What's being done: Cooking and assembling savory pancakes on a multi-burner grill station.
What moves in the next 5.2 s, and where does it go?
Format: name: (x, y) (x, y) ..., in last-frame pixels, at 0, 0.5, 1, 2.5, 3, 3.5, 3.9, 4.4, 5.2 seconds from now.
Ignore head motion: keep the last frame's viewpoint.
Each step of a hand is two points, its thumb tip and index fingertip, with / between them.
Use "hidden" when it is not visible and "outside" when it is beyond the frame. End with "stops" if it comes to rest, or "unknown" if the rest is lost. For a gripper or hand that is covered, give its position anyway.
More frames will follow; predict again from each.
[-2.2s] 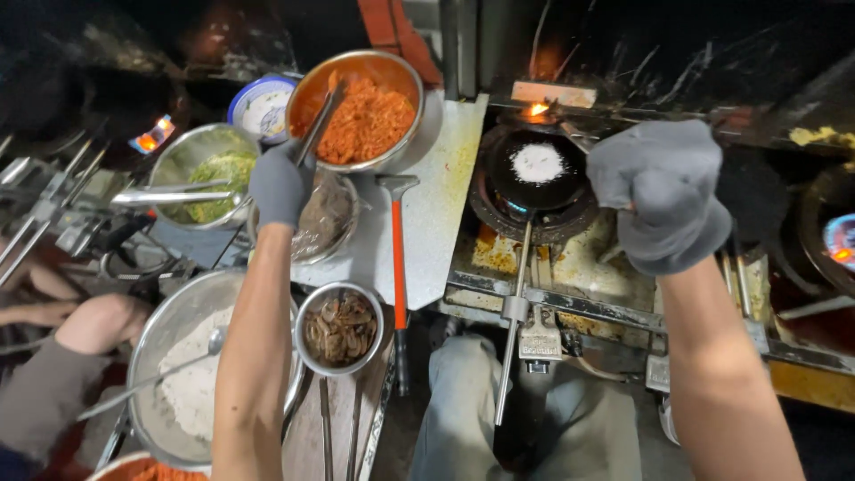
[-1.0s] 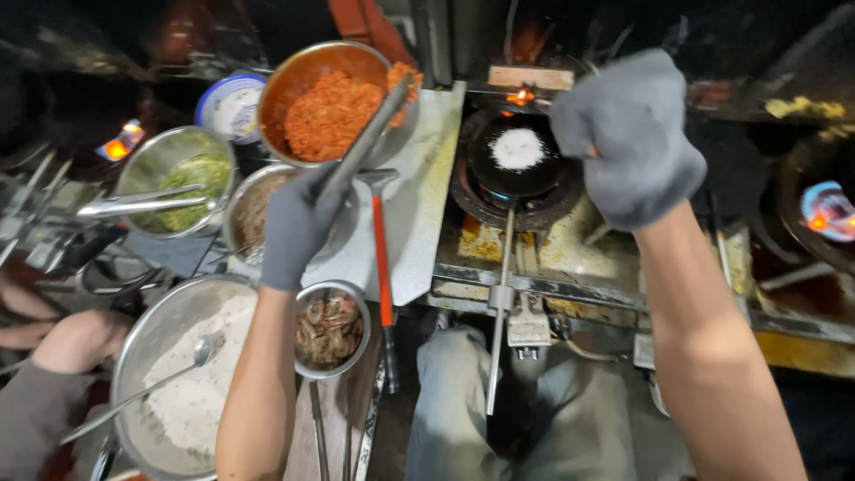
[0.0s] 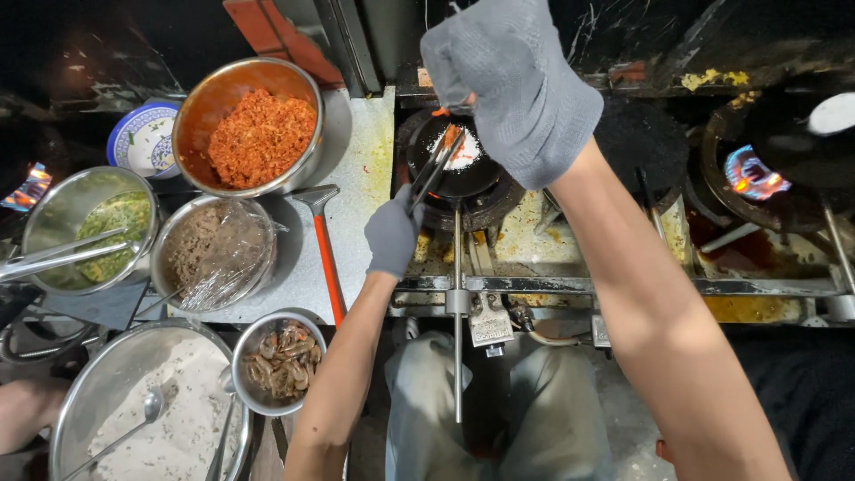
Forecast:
short metal tongs: (434, 168) (428, 160) (437, 165) (261, 170) stops
long-handled black pancake press: (457, 158) (454, 160) (452, 159) (457, 148) (452, 144) (445, 142) (447, 154) (436, 154) (448, 152)
metal locking ring: (457, 302) (457, 302) (457, 302) (481, 407) (460, 394) (446, 317) (446, 306) (434, 361) (434, 361)
left hand: (420, 205)/(413, 192) (418, 193)/(413, 183) (425, 202)/(420, 197) (474, 390)/(481, 369) (481, 382)/(468, 357) (472, 342)/(453, 330) (474, 348)/(476, 360) (455, 366)/(452, 356) (470, 363)/(465, 356)
right hand: (468, 72)/(459, 52) (463, 103)/(463, 95) (434, 85)/(439, 95) (454, 294)/(462, 313) (451, 297)/(467, 314) (436, 312)/(442, 320) (436, 310)/(449, 327) (431, 299)/(423, 308) (493, 336)/(485, 340)

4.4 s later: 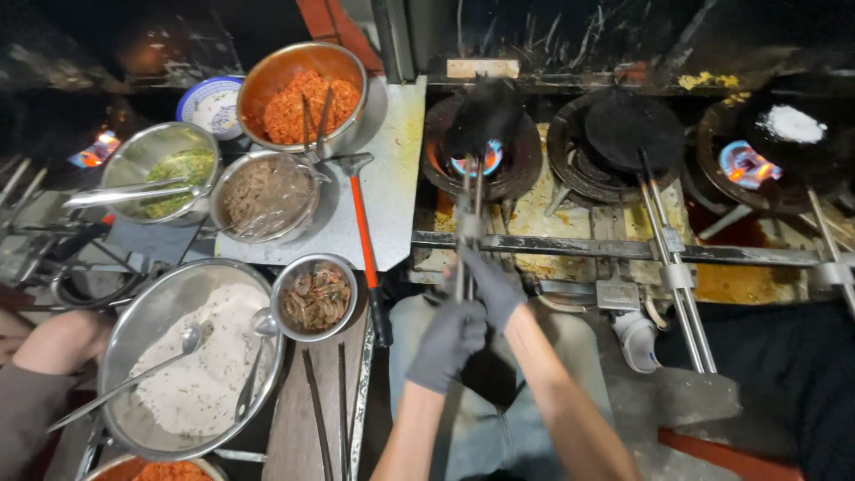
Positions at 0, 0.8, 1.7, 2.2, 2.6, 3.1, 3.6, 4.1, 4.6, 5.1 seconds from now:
right hand: (462, 250)/(453, 260) (507, 314)/(499, 317) (459, 273)/(489, 271) (468, 274)/(495, 261) stops

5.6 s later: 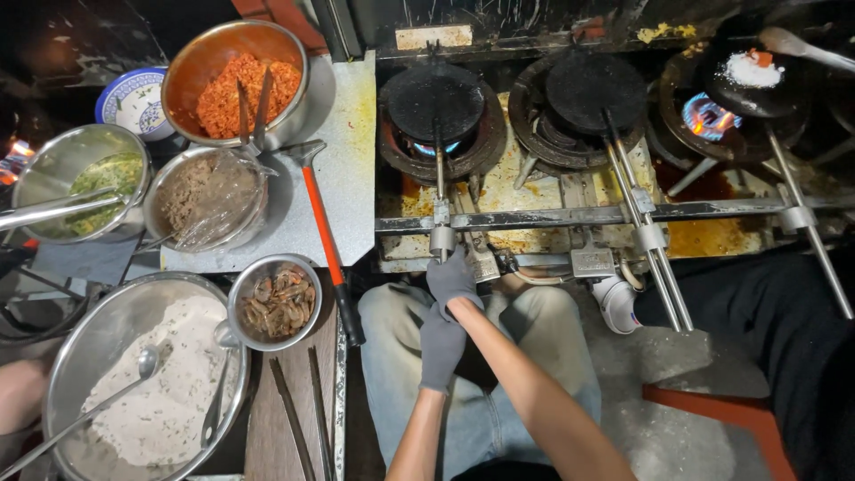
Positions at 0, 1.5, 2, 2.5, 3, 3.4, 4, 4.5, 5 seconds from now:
left hand: (456, 309)/(452, 301) (457, 309)/(452, 302) (455, 310)/(451, 302) (457, 310)/(452, 300) (457, 309)/(453, 302) (458, 310)/(454, 301) (457, 303)/(453, 291) (461, 290)/(454, 297) (459, 295)/(457, 307)
right hand: (434, 260)/(456, 248) (433, 260)/(453, 250) (433, 260)/(453, 250) (434, 260)/(454, 249) (435, 261)/(455, 250) (435, 260)/(455, 250) (424, 227)/(433, 244) (431, 226)/(432, 243) (432, 227)/(432, 246)

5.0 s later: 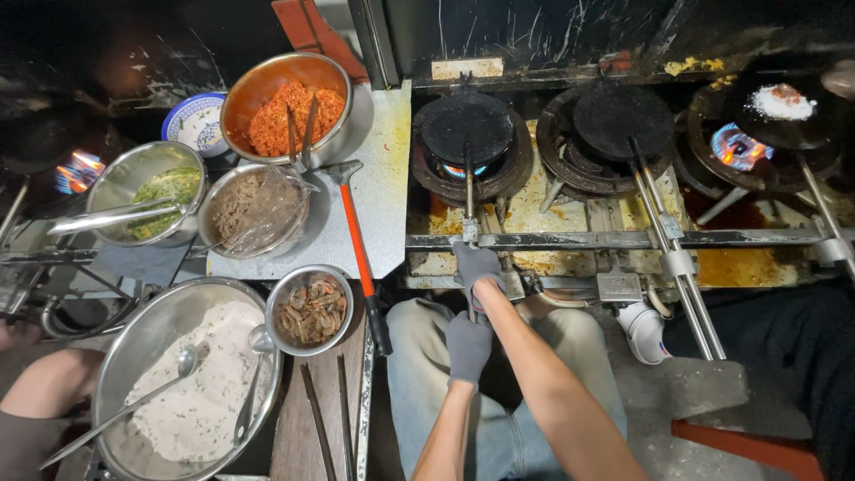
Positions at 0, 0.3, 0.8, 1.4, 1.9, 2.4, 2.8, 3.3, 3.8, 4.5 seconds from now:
long-handled black pancake press: (466, 128) (466, 126) (466, 132) (464, 132) (455, 138) (468, 134) (455, 130) (452, 127) (444, 137) (446, 145)
orange-handled scraper: (359, 253) (359, 253) (359, 253) (359, 253) (364, 256) (458, 269) (458, 250) (415, 204) (434, 170) (458, 173)
metal locking ring: hidden (464, 299) (468, 345) (464, 303) (460, 266) stops
left hand: (481, 311)/(478, 322) (481, 318)/(478, 327) (482, 343)/(461, 327) (413, 328)/(403, 311) (381, 314)/(360, 299) (447, 333)/(444, 308) (449, 323)/(443, 298) (389, 256)/(394, 237) (423, 204)/(422, 207) (457, 192)/(454, 204)
right hand: (456, 243)/(456, 262) (459, 280)/(471, 301) (459, 280)/(463, 271) (459, 287)/(474, 264) (439, 353)/(458, 351) (470, 228)/(486, 235) (465, 120)/(497, 136) (465, 106)/(496, 131) (456, 126)/(494, 140) (457, 130)/(462, 145)

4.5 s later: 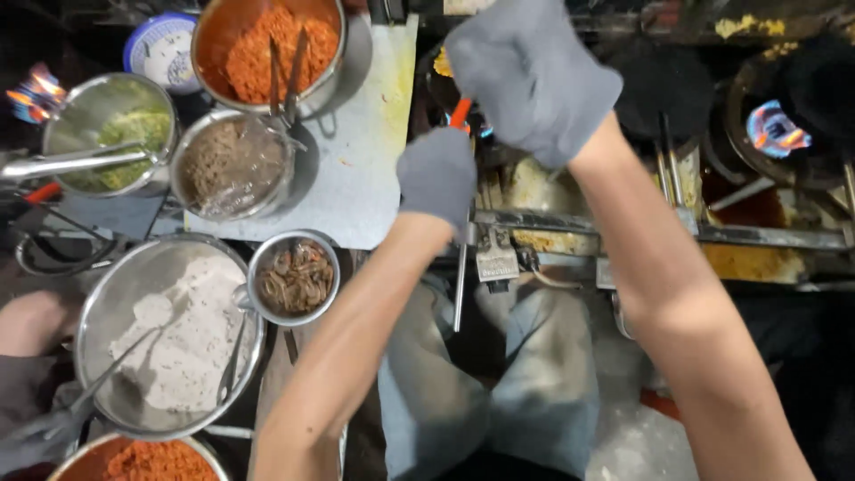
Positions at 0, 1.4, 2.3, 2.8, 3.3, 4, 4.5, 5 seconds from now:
long-handled black pancake press: (448, 83) (462, 75) hidden hidden hidden (404, 141) (409, 132) (416, 132)
orange-handled scraper: (460, 118) (458, 153) outside outside outside (330, 259) (308, 253) (308, 253)
small metal ladle with dark handle: (239, 329) (239, 329) (239, 329) (239, 329) (239, 329) (239, 329) (226, 353) (216, 324)
golden round pancake: (444, 63) (460, 66) (126, 319) outside outside stops
left hand: (459, 140)/(455, 154) (447, 192)/(445, 184) outside outside outside (344, 323)/(339, 319) (196, 426)/(175, 415) (188, 377)/(181, 360)
right hand: (462, 61)/(467, 82) (491, 55)/(521, 91) (438, 349)/(448, 328) outside outside (396, 307)/(396, 298) (395, 296)/(399, 293) (400, 294)/(402, 291)

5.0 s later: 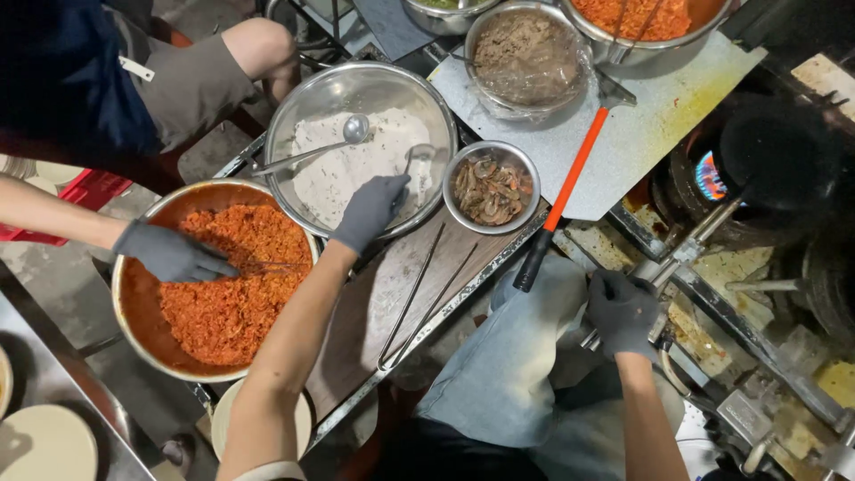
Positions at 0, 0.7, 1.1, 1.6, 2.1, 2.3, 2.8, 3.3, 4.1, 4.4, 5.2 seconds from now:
long-handled black pancake press: (780, 158) (768, 146) (775, 153) (799, 154) outside outside outside outside outside outside outside
small metal ladle with dark handle: (407, 171) (355, 226) (344, 236) (352, 219) (702, 159) (795, 145) (815, 162) (813, 161) (779, 134) (769, 125) (438, 164)
left hand: (399, 193)/(404, 177) (308, 234)/(328, 234) (300, 254)/(316, 248) (294, 234)/(316, 231) (685, 136)/(701, 147) (810, 147)/(814, 148) (854, 184)/outside (844, 184)/outside outside (787, 142)/(792, 131) (463, 156)/(454, 145)
right hand: (597, 276)/(596, 275) (590, 273)/(591, 273) (585, 296)/(587, 295) (582, 349)/(587, 346) outside outside outside outside outside outside outside

